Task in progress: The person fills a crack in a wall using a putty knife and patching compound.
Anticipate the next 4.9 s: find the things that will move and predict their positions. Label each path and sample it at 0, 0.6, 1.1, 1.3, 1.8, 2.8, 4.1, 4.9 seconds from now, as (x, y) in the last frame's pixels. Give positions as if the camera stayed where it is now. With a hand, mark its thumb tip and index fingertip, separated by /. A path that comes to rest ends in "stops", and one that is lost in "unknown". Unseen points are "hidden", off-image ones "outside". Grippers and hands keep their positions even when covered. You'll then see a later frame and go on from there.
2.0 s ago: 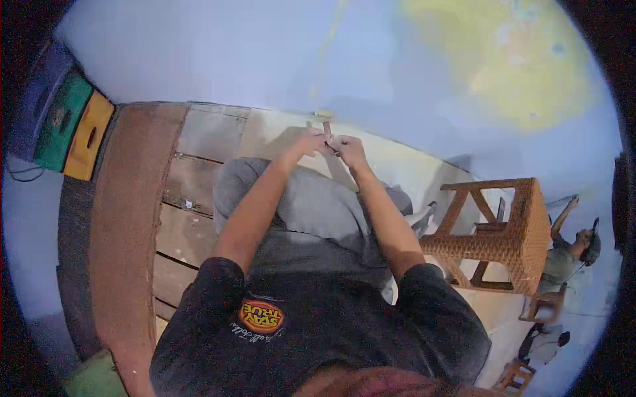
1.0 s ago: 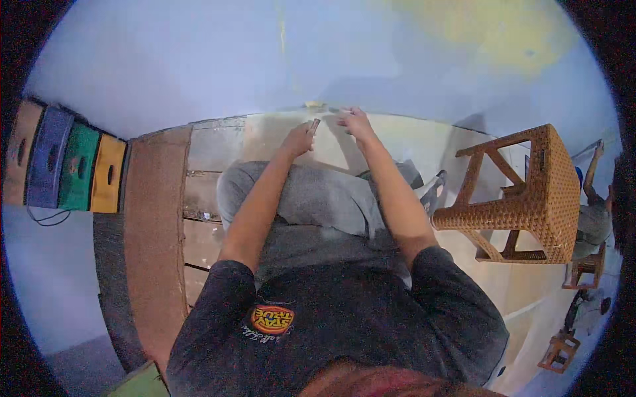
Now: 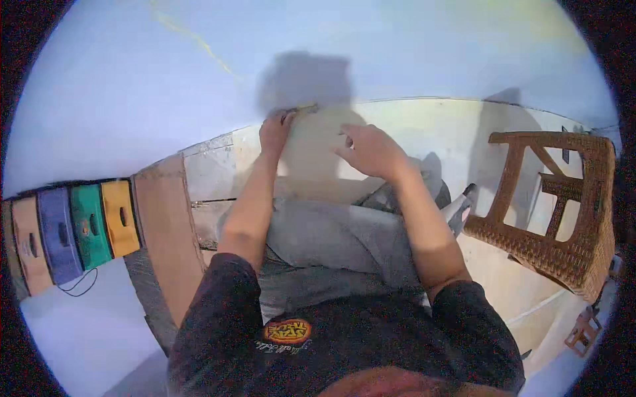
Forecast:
small putty knife: (289, 114) (290, 113) (289, 113) (295, 116) (296, 113) (290, 115) (325, 133) (299, 112)
left hand: (295, 113)/(291, 110) (293, 115)/(287, 110) (293, 115)/(289, 111) (298, 116)/(293, 114) (296, 117)/(291, 115) (293, 117)/(292, 113) (281, 120)/(277, 116) (260, 108)/(262, 114)
right hand: (334, 148)/(345, 131) (335, 151)/(347, 134) (334, 154)/(345, 135) (337, 151)/(347, 134) (338, 149)/(349, 132) (339, 147)/(350, 131) (323, 130)/(323, 131) (297, 110)/(300, 107)

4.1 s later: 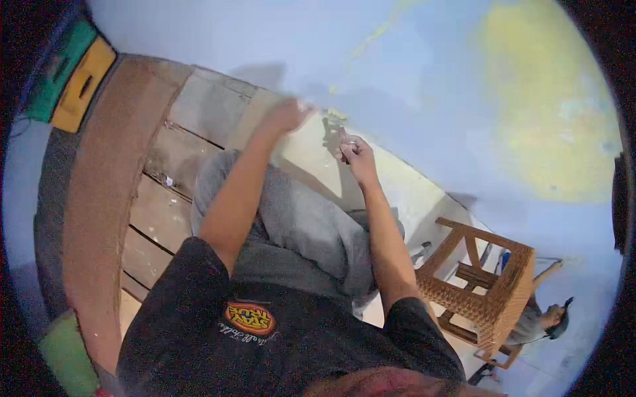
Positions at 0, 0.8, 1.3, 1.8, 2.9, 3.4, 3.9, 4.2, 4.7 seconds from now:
small putty knife: (344, 145) (329, 114) (334, 113) (336, 113) (333, 113) (335, 113) (334, 113) (332, 115) (329, 114)
left hand: (319, 110)/(309, 103) (309, 88)/(299, 92) (310, 87)/(299, 94) (310, 88)/(301, 93) (310, 89)/(302, 92) (309, 89)/(300, 90) stops
right hand: (344, 142)/(343, 142) (329, 111)/(333, 111) stops

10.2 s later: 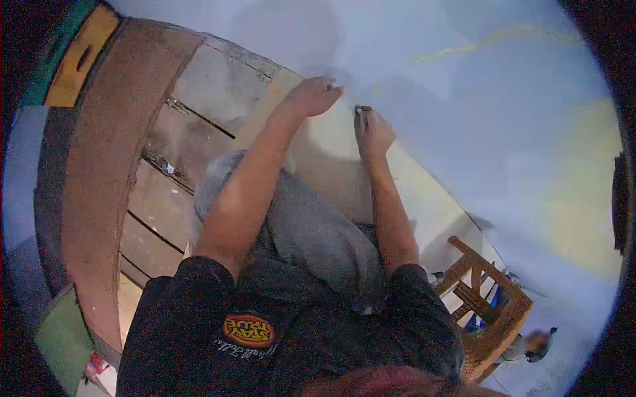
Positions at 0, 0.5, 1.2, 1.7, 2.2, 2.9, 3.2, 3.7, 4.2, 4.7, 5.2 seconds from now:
small putty knife: (364, 113) (362, 112) (362, 112) (362, 112) (362, 112) (361, 111) (361, 113) (400, 138) (391, 153) (378, 145) (373, 154)
left hand: (343, 90)/(329, 90) (341, 90)/(328, 92) (340, 90)/(326, 93) (342, 90)/(328, 92) (342, 93)/(329, 90) (341, 92)/(328, 89) (342, 94)/(328, 93) (341, 102)/(328, 96) (378, 176)/(371, 166) (377, 166)/(371, 162) (370, 168)/(362, 163)
right hand: (359, 112)/(364, 113) (360, 112)/(363, 111) (358, 112)/(362, 111) (359, 111)/(363, 112) (359, 111)/(364, 112) (362, 111)/(363, 111) (360, 112)/(368, 114) (407, 145)/(411, 146) (385, 153)/(387, 156) (390, 152)/(396, 149) (390, 149)/(407, 134)

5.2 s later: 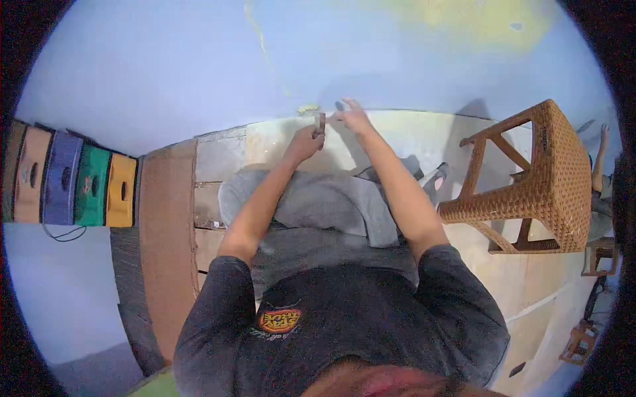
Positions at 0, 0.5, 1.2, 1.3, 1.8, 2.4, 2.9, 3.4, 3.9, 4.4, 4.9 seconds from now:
small putty knife: (321, 125) (319, 117) (327, 112) (329, 111) (330, 109) (327, 108) (327, 109) (328, 108) (328, 111) (326, 110) (323, 110)
left hand: (325, 134)/(321, 137) (327, 138)/(330, 128) (305, 133)/(298, 133) (304, 130)/(298, 132) (295, 123)/(295, 129) (292, 122)/(289, 129) (290, 129)/(288, 129) (292, 124)/(289, 133) (292, 123)/(288, 132) (294, 122)/(291, 134) (293, 128)/(290, 129)
right hand: (332, 114)/(341, 98) (323, 111)/(318, 121) (327, 112)/(331, 109) stops

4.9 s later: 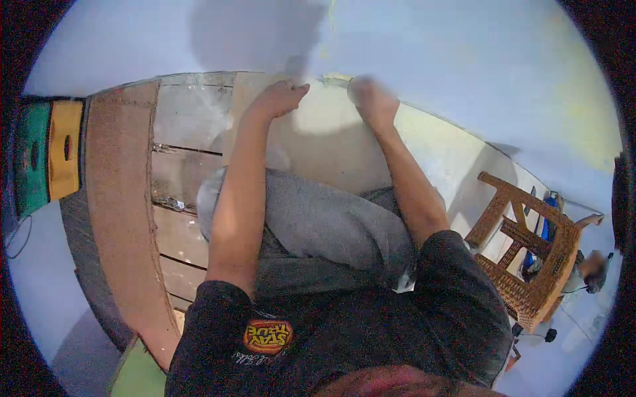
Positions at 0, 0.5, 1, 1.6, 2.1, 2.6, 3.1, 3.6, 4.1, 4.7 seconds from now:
small putty knife: (356, 83) (358, 84) (359, 84) (359, 84) (360, 87) (360, 84) (355, 85) (371, 114) (362, 118) (355, 119)
left hand: (305, 94)/(298, 89) (311, 86)/(299, 89) (311, 83)/(300, 86) (314, 86)/(299, 91) (316, 86)/(301, 81) (318, 86)/(303, 88) (316, 86)/(301, 80) (340, 114)/(324, 110) (359, 134)/(349, 134) (354, 133)/(348, 131)
right hand: (356, 83)/(367, 87) (357, 83)/(365, 85) (356, 83)/(366, 87) (356, 84)/(367, 87) (356, 86)/(366, 89) (357, 84)/(366, 86) (352, 88)/(360, 85) (369, 114)/(369, 117) (378, 123)/(374, 118) (374, 115)/(389, 97)

